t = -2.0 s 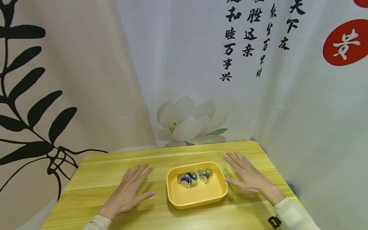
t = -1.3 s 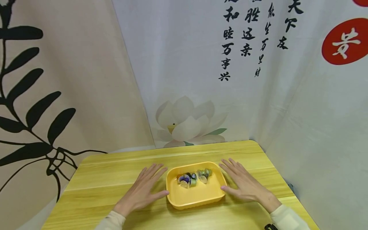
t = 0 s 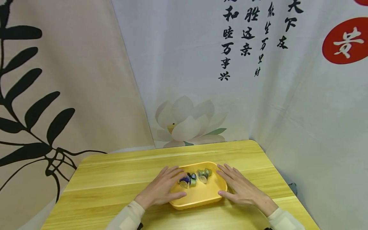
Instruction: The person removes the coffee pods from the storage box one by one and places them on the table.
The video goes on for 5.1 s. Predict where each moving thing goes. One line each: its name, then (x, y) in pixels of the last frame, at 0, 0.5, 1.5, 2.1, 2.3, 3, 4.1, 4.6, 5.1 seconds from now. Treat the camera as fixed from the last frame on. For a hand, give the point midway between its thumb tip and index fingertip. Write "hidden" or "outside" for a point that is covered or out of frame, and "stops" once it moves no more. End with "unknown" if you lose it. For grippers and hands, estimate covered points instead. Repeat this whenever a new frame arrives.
green coffee pod: (193, 182) (193, 182) (193, 182) (193, 182) (193, 183) (193, 183) (189, 179) (182, 177) (169, 175)
left hand: (183, 183) (189, 182) (192, 182) (190, 185) (190, 185) (191, 185) (187, 180) (181, 179) (168, 176)

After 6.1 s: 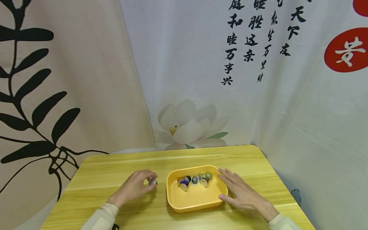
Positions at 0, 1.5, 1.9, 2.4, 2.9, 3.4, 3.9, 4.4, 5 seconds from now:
left hand: (154, 182) (157, 186) (157, 186) (157, 185) (157, 183) (156, 181) (164, 178) (177, 180) (184, 186)

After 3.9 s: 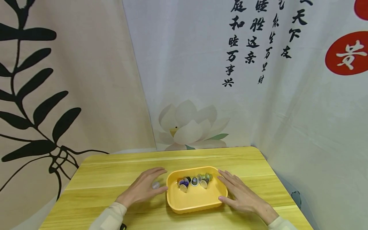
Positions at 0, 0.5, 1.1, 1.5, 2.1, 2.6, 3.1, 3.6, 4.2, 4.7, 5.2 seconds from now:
left hand: (164, 178) (177, 180) (184, 187) (185, 188) (185, 187) (183, 189) (181, 188) (182, 190) (186, 189) (186, 187) (180, 183)

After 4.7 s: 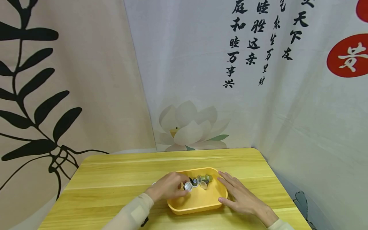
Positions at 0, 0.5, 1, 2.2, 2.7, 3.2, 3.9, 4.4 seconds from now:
dark blue-purple coffee pod: (187, 186) (182, 182) (172, 180) (148, 181) (145, 184) (145, 184) stops
left hand: (185, 188) (180, 184) (170, 183) (147, 183) (144, 185) (145, 187) stops

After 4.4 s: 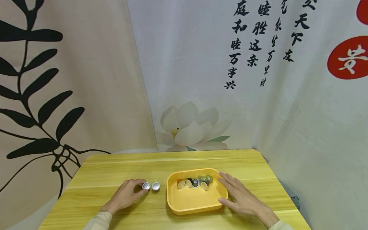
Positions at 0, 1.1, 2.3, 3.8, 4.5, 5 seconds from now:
left hand: (146, 189) (144, 182) (167, 178) (181, 187) stops

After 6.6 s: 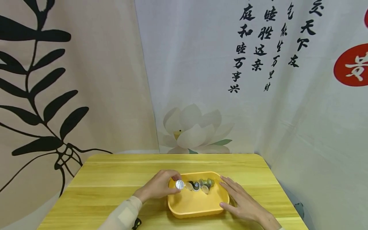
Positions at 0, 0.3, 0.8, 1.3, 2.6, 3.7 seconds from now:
purple coffee pod: (180, 185) (175, 182) (159, 179) (143, 178) (137, 188) (137, 188)
left hand: (178, 186) (174, 184) (159, 180) (143, 179) (138, 191) (138, 181)

